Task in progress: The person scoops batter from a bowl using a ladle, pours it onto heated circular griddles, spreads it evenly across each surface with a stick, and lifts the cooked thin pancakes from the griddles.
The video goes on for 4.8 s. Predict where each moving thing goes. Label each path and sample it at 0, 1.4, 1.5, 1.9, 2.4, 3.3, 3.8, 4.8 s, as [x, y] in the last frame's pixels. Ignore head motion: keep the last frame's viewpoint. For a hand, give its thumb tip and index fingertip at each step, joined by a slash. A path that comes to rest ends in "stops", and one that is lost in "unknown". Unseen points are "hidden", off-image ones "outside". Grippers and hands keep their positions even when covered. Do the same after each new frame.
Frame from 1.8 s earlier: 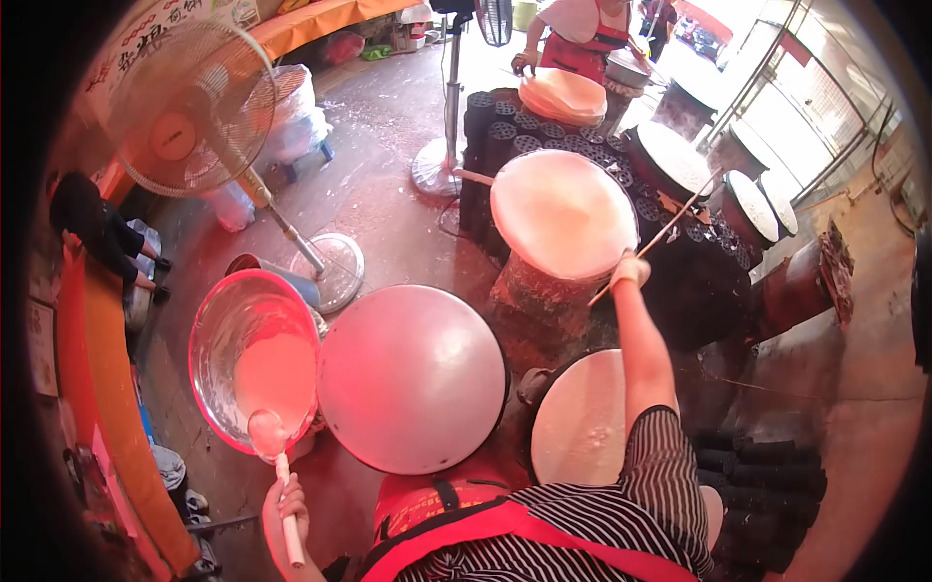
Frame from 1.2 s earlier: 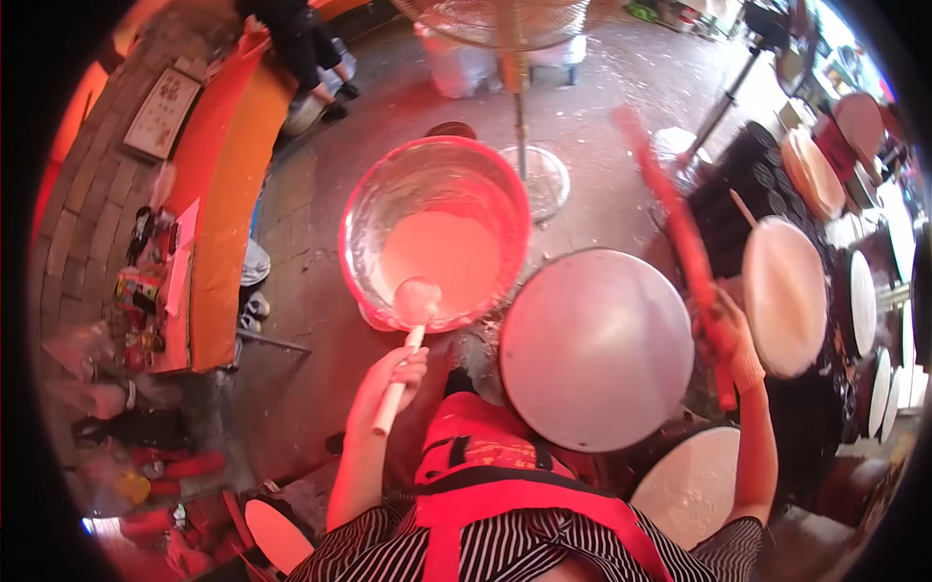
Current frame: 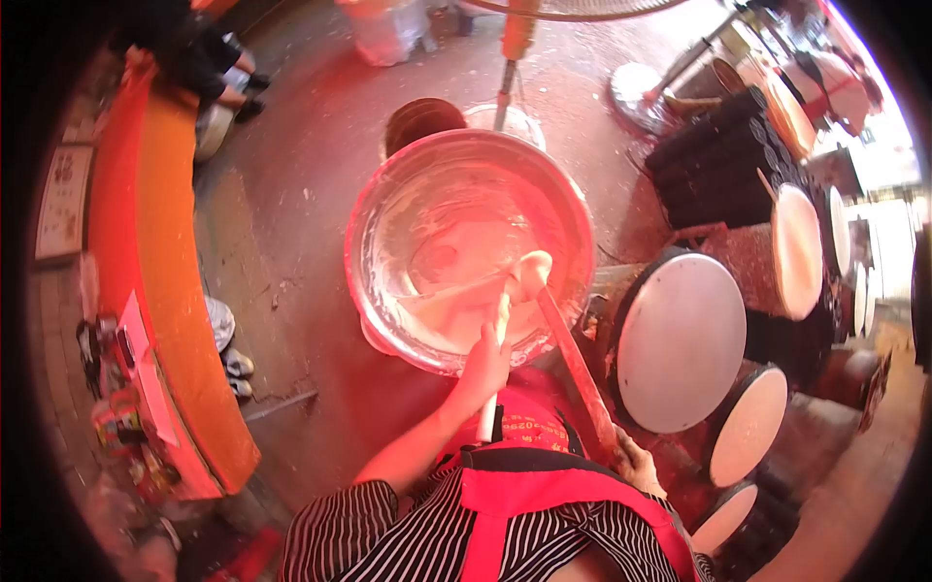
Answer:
metal ladle with wooden handle: [505, 313] [386, 479] [420, 406] [402, 355] [728, 437] [827, 440] [598, 444] [569, 434]
flat wooden spreading stick: [575, 364] [570, 372] [493, 331] [620, 413] [747, 471] [729, 426] [725, 395] [721, 407]
left hand: [506, 338]/[494, 332] [439, 488]/[447, 467] [443, 411]/[452, 414] [419, 377]/[413, 383] [704, 451]/[710, 437] [818, 450]/[815, 442] [593, 432]/[593, 460] [568, 455]/[575, 449]
right hand: [617, 448]/[617, 426] [574, 458]/[603, 455] [532, 410]/[535, 402] [609, 472]/[630, 471] [706, 517]/[727, 503] [711, 448]/[718, 433] [708, 402]/[715, 393] [709, 426]/[712, 413]

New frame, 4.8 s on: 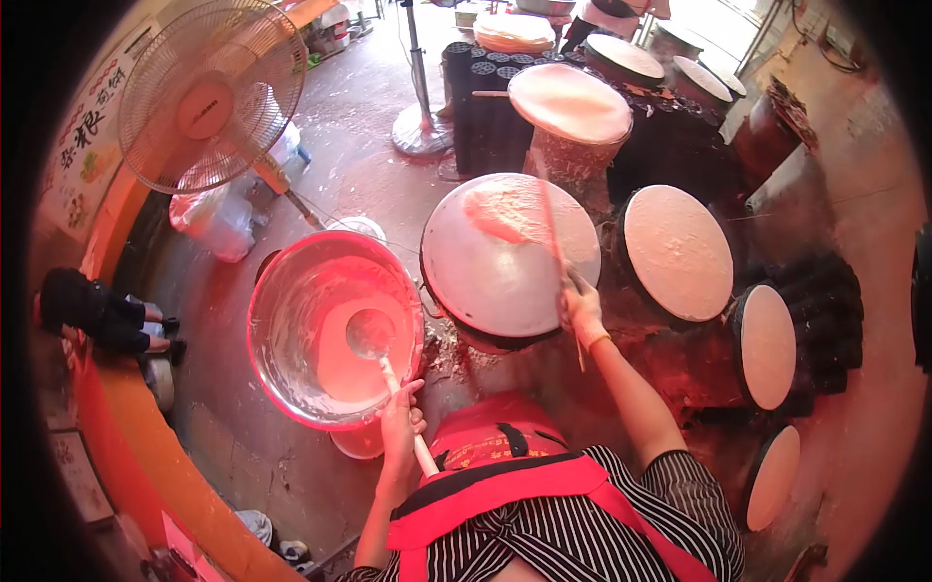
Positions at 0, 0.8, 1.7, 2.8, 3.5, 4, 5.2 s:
metal ladle with wooden handle: [387, 371] [439, 407] [378, 411] [329, 448] [433, 430] [473, 397] [448, 330]
flat wooden spreading stick: [558, 255] [536, 259] [562, 362] [428, 339] [565, 302] [576, 289] [557, 339]
left hand: [400, 387]/[419, 384] [455, 417]/[474, 414] [388, 424]/[405, 436] [338, 464]/[357, 474] [438, 444]/[461, 452] [462, 427]/[480, 415] [455, 345]/[447, 348]
right hand: [563, 277]/[561, 267] [598, 278]/[584, 273] [586, 420]/[583, 404] [431, 369]/[440, 351] [575, 336]/[573, 321] [578, 315]/[577, 302] [563, 398]/[567, 382]

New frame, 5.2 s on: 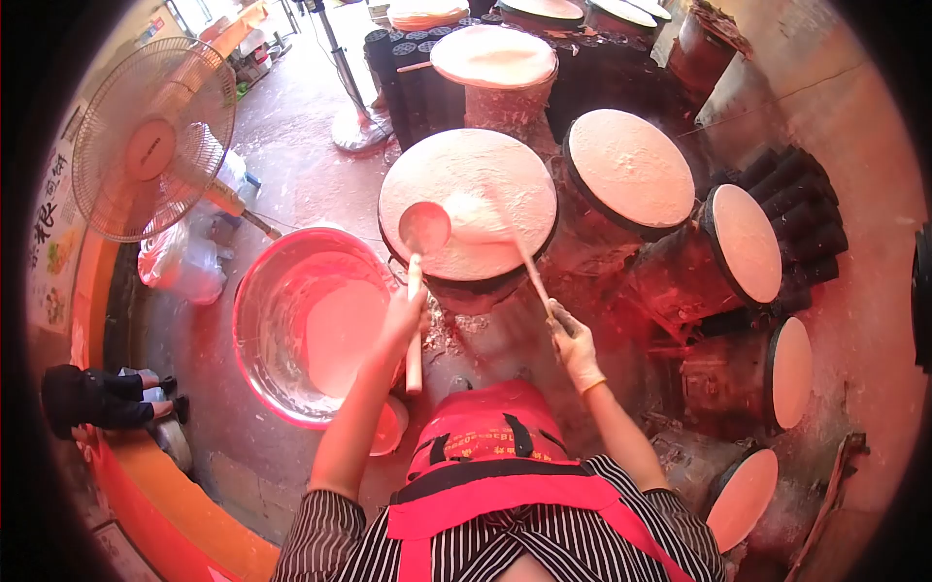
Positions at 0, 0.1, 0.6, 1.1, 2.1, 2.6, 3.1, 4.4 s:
metal ladle with wooden handle: [417, 276] [427, 261] [385, 288] [463, 325] [795, 423] [807, 430] [797, 506] [793, 502]
flat wooden spreading stick: [527, 262] [527, 275] [514, 247] [551, 299] [774, 450] [790, 580] outside [741, 532]
thin round pancake: [743, 499] [743, 499] [743, 499] [743, 499] [764, 506] [777, 549] outside outside
left hand: [427, 290]/[421, 295] [439, 275]/[433, 277] [390, 296]/[384, 306] [461, 348]/[451, 354] [794, 422]/[789, 428] [805, 430]/[801, 433] [798, 503]/[792, 508] [791, 500]/[793, 500]
right hand: [548, 318]/[549, 303] [535, 318]/[536, 302] [523, 300]/[524, 287] [559, 373]/[572, 354] [749, 488]/[757, 489] [775, 579]/outside outside [742, 532]/[736, 533]

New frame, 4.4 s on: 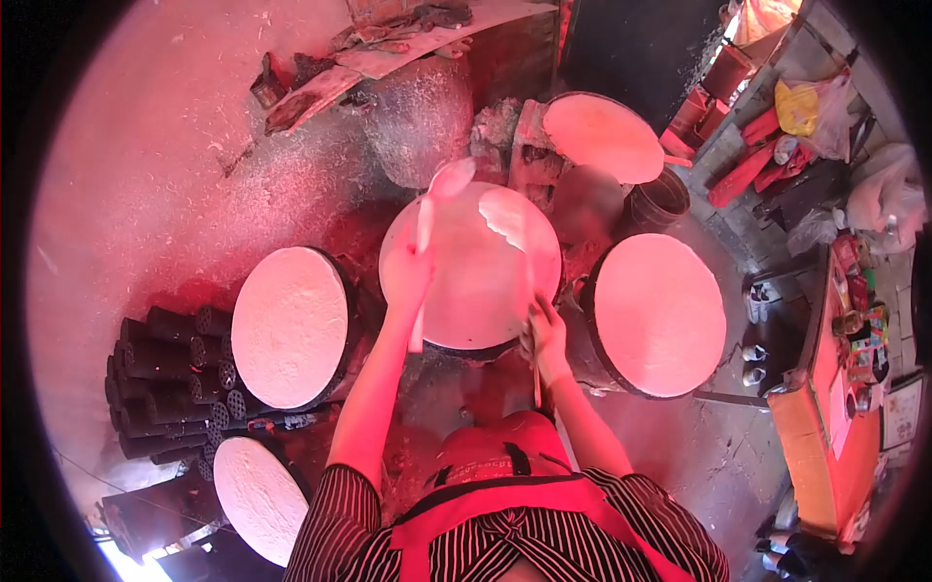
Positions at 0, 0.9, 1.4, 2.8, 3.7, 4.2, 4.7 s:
metal ladle with wooden handle: [427, 233] [378, 414] [411, 440] [437, 460] [379, 544] [425, 520] [487, 479]
flat wooden spreading stick: [530, 291] [474, 272] [502, 259] [516, 345] [477, 389] [537, 364] [566, 298]
left hand: [429, 250]/[422, 231] [382, 426]/[408, 443] [415, 445]/[441, 449] [432, 466]/[460, 477] [391, 548]/[403, 552] [417, 529]/[451, 528] [491, 490]/[504, 481]
right hand: [534, 303]/[534, 291] [486, 306]/[486, 291] [531, 279]/[521, 268] [575, 371]/[561, 360] [483, 413]/[482, 399] [557, 395]/[550, 388] [584, 315]/[574, 305]

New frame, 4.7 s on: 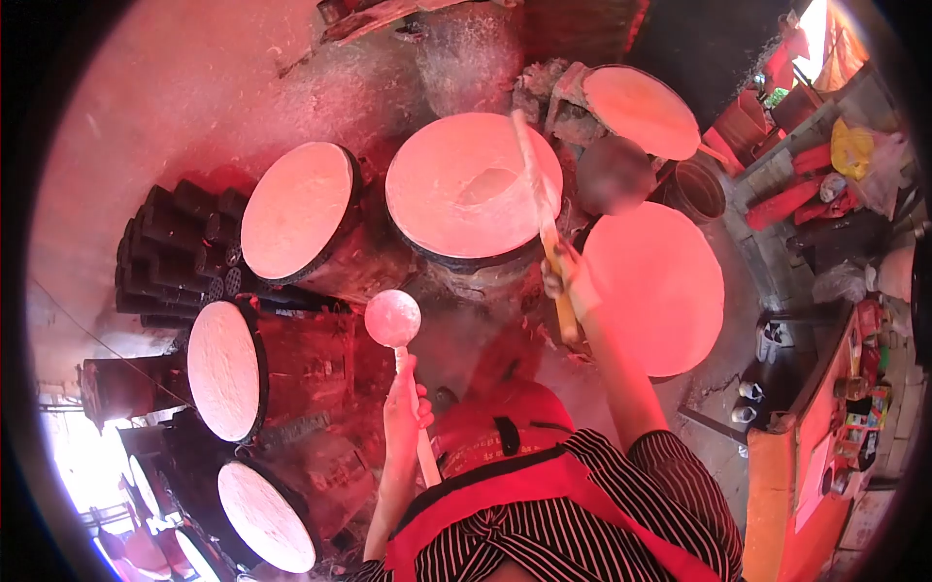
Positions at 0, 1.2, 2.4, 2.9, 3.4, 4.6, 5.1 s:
metal ladle with wooden handle: [402, 362] [379, 324] [397, 375] [471, 330] [491, 310] [499, 309] [499, 307]
flat wooden spreading stick: [545, 221] [496, 247] [508, 274] [461, 359] [487, 349] [495, 348] [493, 344]
left hand: [402, 374]/[420, 374] [387, 342]/[388, 346] [395, 379]/[402, 385] [463, 344]/[476, 342] [478, 324]/[496, 321] [491, 327]/[505, 324] [495, 324]/[505, 322]
right hand: [559, 242]/[554, 233] [507, 277]/[509, 266] [534, 334]/[538, 309] [595, 281]/[586, 269] [732, 266]/[734, 266] [699, 219]/[697, 205] [722, 213]/[720, 214]

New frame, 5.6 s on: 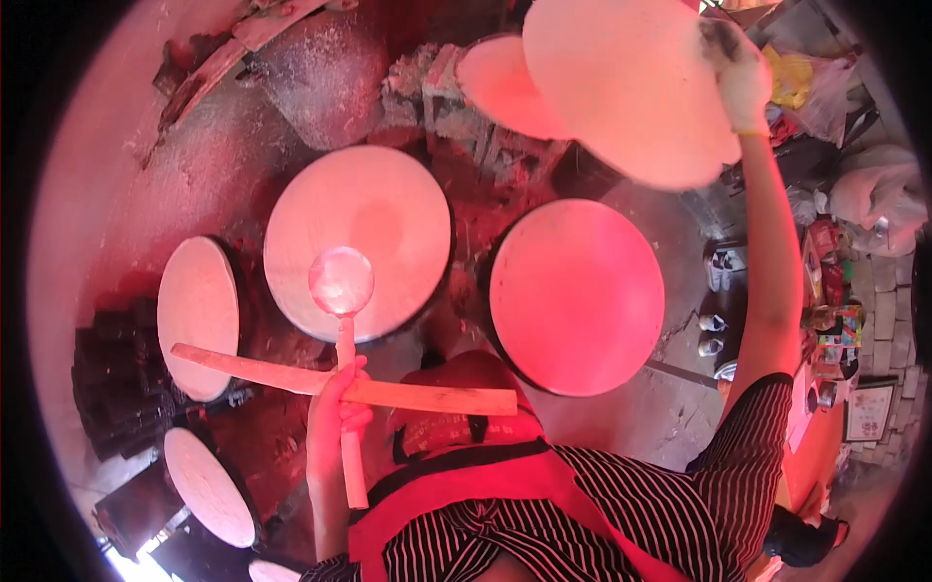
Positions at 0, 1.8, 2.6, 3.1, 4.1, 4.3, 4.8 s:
metal ladle with wooden handle: [345, 342] outside outside outside outside outside [736, 385]
flat wooden spreading stick: [347, 387] outside outside outside [615, 572] [653, 474] [761, 337]
thin round pancake: [633, 84] hidden hidden hidden [512, 83] stops
left hand: [346, 368]/[359, 361] outside outside outside outside outside [735, 394]/[731, 389]
right hand: [703, 45]/[700, 33] outside outside outside [668, 515]/[658, 537] [707, 452]/[701, 450] [765, 365]/[770, 351]

